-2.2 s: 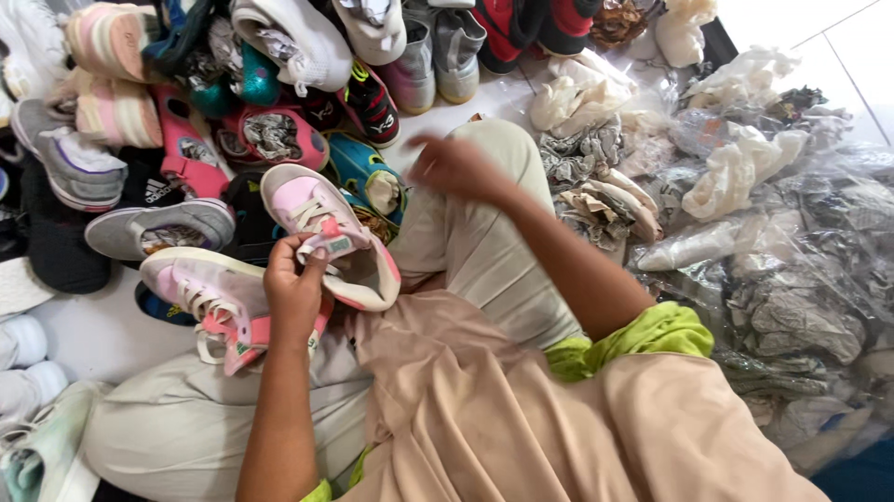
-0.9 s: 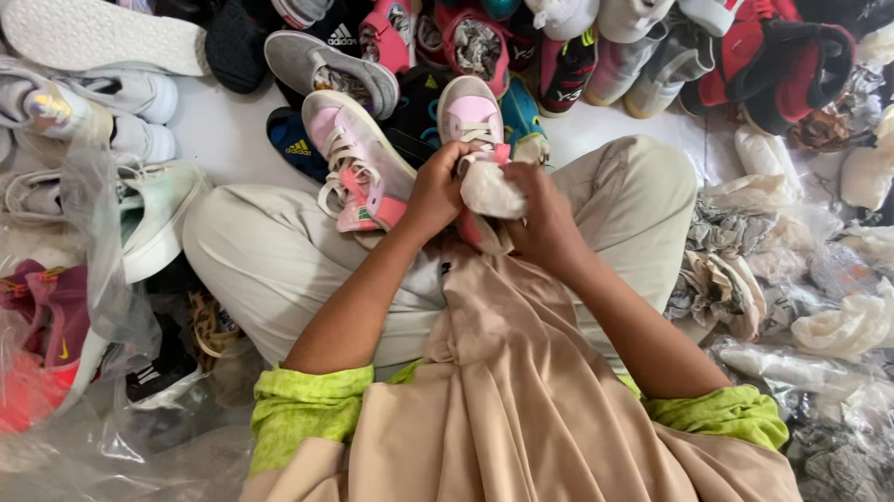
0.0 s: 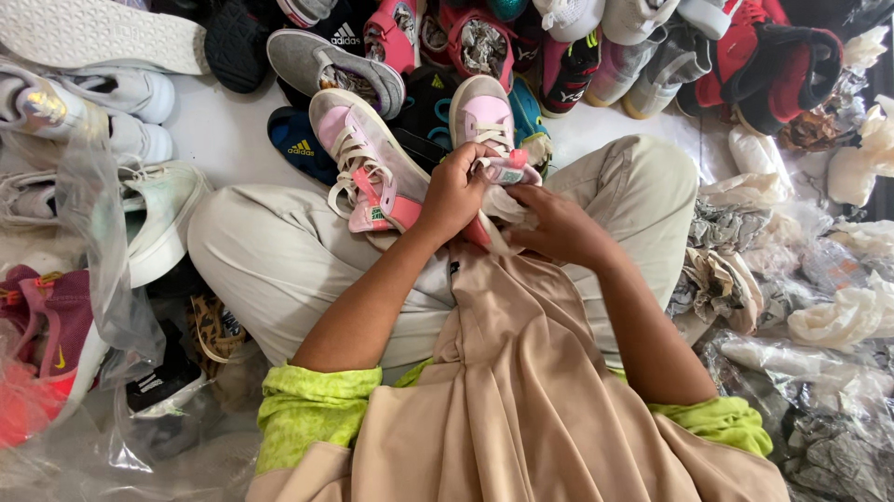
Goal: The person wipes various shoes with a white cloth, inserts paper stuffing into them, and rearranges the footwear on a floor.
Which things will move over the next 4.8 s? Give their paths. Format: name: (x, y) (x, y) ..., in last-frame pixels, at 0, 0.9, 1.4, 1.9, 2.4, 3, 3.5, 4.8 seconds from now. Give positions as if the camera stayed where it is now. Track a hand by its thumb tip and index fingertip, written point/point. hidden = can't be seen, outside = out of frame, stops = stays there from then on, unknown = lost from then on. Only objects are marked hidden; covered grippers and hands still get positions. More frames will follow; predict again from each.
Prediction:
pink high-top sneaker: (487, 151) (491, 154) (493, 158) (491, 159) (492, 158) (496, 159) (499, 151) (499, 175)
white paper wad: (799, 165) (799, 165) (799, 165) (799, 165) (799, 165) (799, 165) (799, 165) (781, 159)
right hand: (508, 231)/(506, 191) (504, 200)/(534, 120) (493, 219)/(503, 149) (502, 203)/(514, 136) (478, 200)/(501, 136) (489, 211)/(497, 147) (492, 193)/(510, 145) (763, 183)/(794, 171)

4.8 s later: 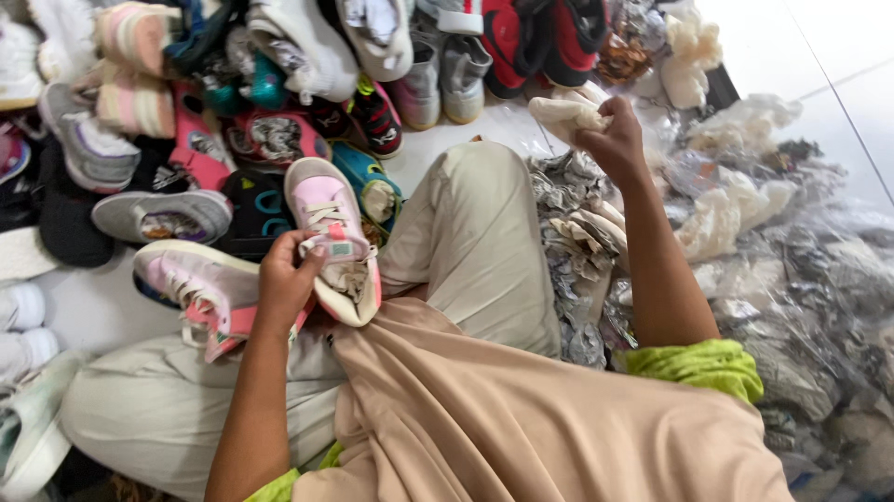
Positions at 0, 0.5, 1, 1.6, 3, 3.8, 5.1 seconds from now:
pink high-top sneaker: (203, 293) (203, 293) (203, 293) (203, 293) (183, 270) (181, 271) (205, 271)
white paper wad: (567, 114) (254, 290) (174, 319) (178, 308) (145, 398) hidden hidden
left hand: (319, 251)/(314, 237) (345, 291)/(303, 228) (264, 268)/(254, 261) (269, 307)/(220, 251) (168, 270)/(186, 272) (180, 272)/(201, 277) (208, 254)/(218, 253)
right hand: (575, 136)/(596, 115) (341, 256)/(337, 230) (303, 284)/(304, 267) (331, 277)/(329, 245) (274, 359)/(262, 329) (251, 300)/(257, 296) (261, 251)/(212, 204)

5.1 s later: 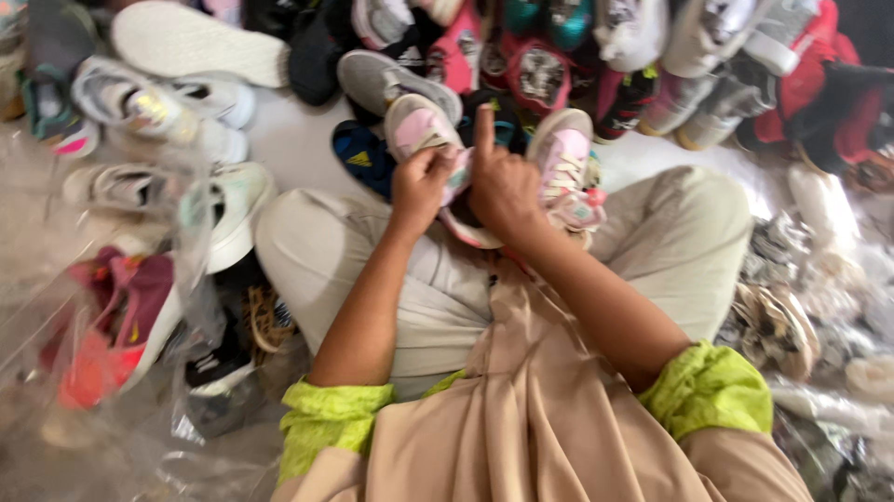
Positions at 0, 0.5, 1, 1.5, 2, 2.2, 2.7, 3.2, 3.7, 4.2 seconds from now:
crumpled newspaper: (775, 251) (775, 251) (775, 251) (782, 267) (757, 180) (625, 201) (463, 185) (469, 194) (484, 193) (480, 152)
left hand: (454, 151)/(453, 154) (428, 153)/(431, 158) (415, 144)/(416, 147) (416, 143)/(416, 145) (414, 150)/(413, 150) (436, 151)/(436, 151) (446, 144)/(453, 165) (484, 188)/(469, 145) (430, 145)/(439, 169) (507, 207)/(478, 138)
right hand: (488, 172)/(487, 109) (649, 147)/(668, 118) (725, 236)/(751, 218) (736, 257)/(751, 228) (751, 195)/(762, 198) (621, 213)/(630, 195) (487, 207)/(463, 209) (534, 221)/(498, 149) (570, 207)/(557, 139) (521, 200)/(532, 156)

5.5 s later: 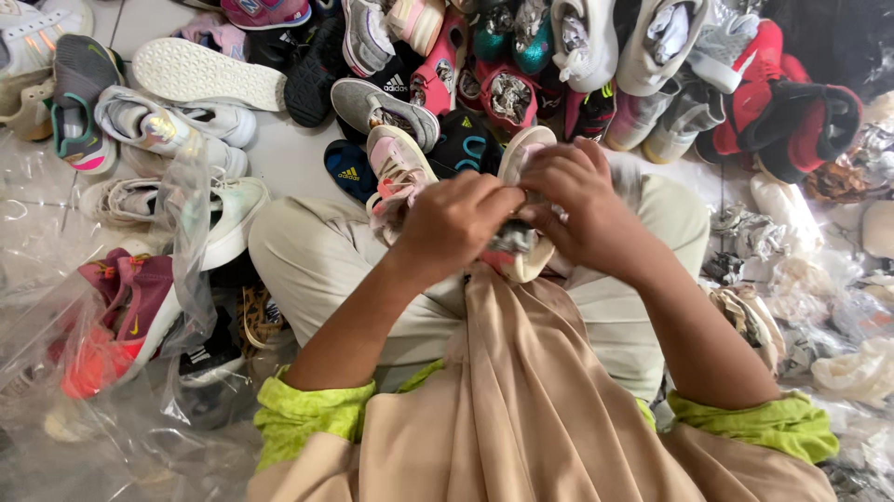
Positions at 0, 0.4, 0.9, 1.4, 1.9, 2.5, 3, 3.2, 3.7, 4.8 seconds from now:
pink high-top sneaker: (402, 179) (402, 179) (402, 179) (402, 179) (402, 179) (397, 178) (401, 190) (404, 193) (398, 181) (429, 180)
crumpled newspaper: (514, 234) (513, 236) (421, 174) (421, 169) (424, 196) (466, 184) (434, 200) (437, 201) hidden hidden
torn newspaper piece: hidden hidden (638, 181) (566, 133) (604, 151) stops
left hand: (503, 200)/(514, 197) (454, 166)/(452, 171) (329, 146)/(332, 145) (340, 160)/(342, 162) (370, 178)/(422, 156) (399, 199)/(387, 186) (419, 186)/(423, 168) (418, 184)/(419, 170) (414, 184)/(416, 177) (426, 201)/(426, 188)
right hand: (519, 211)/(524, 188) (558, 242)/(573, 203) (693, 182)/(690, 166) (576, 162)/(628, 125) (426, 211)/(416, 168) (454, 155)/(495, 118) (454, 229)/(443, 200) (456, 216)/(456, 209) (436, 218)/(441, 216) (433, 247)/(433, 229)

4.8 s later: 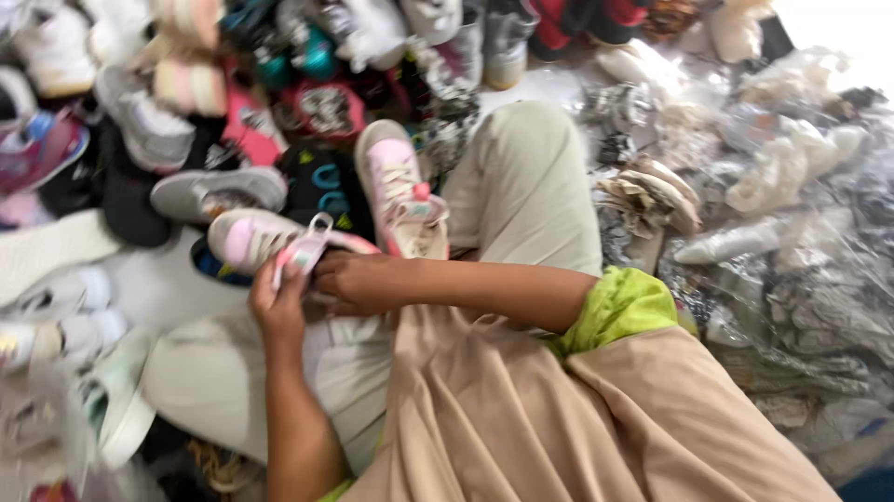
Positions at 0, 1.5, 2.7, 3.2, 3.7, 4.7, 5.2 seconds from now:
pink high-top sneaker: (401, 192) (391, 197) (395, 196) (405, 204) (430, 221) outside outside
pink high-top sneaker: (282, 251) (286, 267) (272, 268) (322, 242) (371, 216) outside outside
crumpled newspaper: hidden (330, 276) (319, 277) (352, 263) (395, 244) hidden hidden
left hand: (299, 267)/(291, 255) (297, 254)/(291, 252) (285, 261)/(287, 251) (324, 235)/(332, 240) (369, 200)/(374, 202) (360, 191)/(342, 168) (358, 193)/(341, 172)
right hand: (329, 308)/(320, 290) (352, 265)/(337, 228) (393, 284)/(381, 234) (396, 291)/(374, 271) (412, 301)/(414, 260) outside outside

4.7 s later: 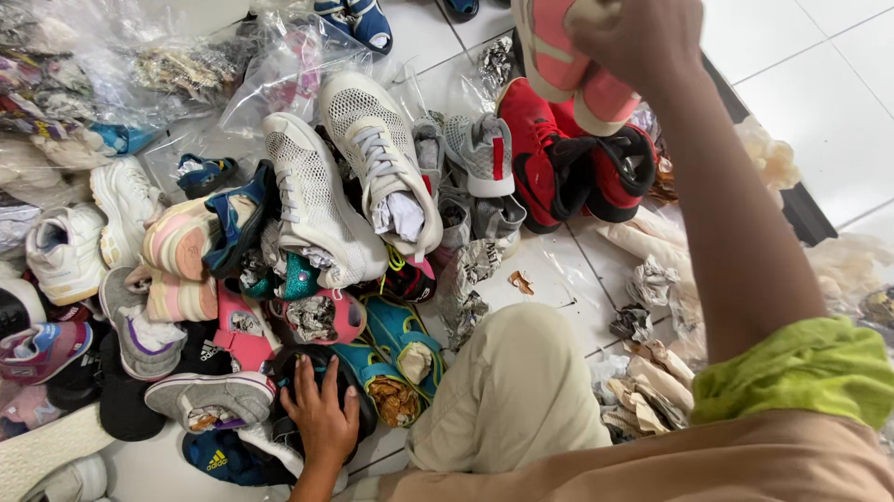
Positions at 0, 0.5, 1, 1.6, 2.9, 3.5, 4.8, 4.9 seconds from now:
pink high-top sneaker: (603, 70) (593, 87) hidden hidden hidden hidden hidden hidden
pink high-top sneaker: (548, 49) (526, 96) hidden hidden hidden hidden hidden hidden
gray sneaker with purple lining: (210, 400) (210, 400) (210, 400) (195, 406) (136, 424) (142, 376) hidden hidden
gray sneaker with purple lining: (141, 325) (141, 325) (141, 325) (141, 325) (121, 332) (94, 354) hidden hidden
black Adidas shoe: (203, 349) (203, 349) (203, 349) (203, 349) hidden hidden (186, 384) (208, 387)
left hand: (351, 387)/(335, 359) (348, 392)/(333, 365) (361, 393)/(338, 372) (319, 452)/(301, 445) (162, 429)/(150, 429) (123, 431)/(123, 410) (215, 390)/(228, 383) (248, 394)/(253, 381)
right hand: (593, 29)/(630, 22) (531, 89)/(533, 77) unknown

